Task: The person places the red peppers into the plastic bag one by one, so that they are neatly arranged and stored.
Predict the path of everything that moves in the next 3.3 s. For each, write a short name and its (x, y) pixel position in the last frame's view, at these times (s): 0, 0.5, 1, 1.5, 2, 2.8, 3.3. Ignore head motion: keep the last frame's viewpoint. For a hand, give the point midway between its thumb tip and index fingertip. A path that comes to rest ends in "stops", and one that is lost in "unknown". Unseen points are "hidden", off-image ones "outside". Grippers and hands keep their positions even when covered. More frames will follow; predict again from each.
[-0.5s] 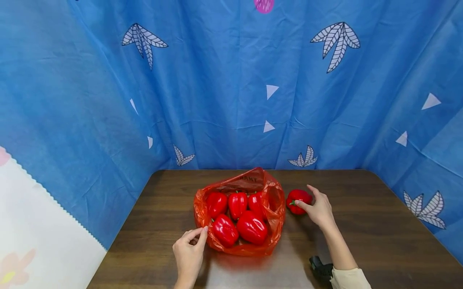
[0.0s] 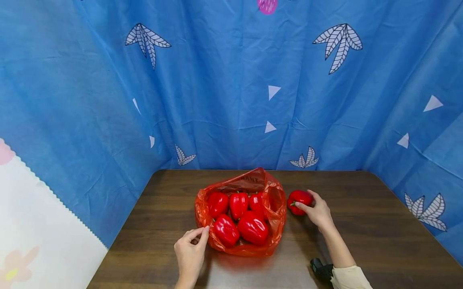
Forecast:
red bell pepper: (299, 202) (299, 203) (302, 199) (291, 184) (248, 190) (235, 203) (236, 202)
right hand: (304, 199) (303, 200) (307, 196) (297, 181) (250, 193) (235, 202) (244, 210)

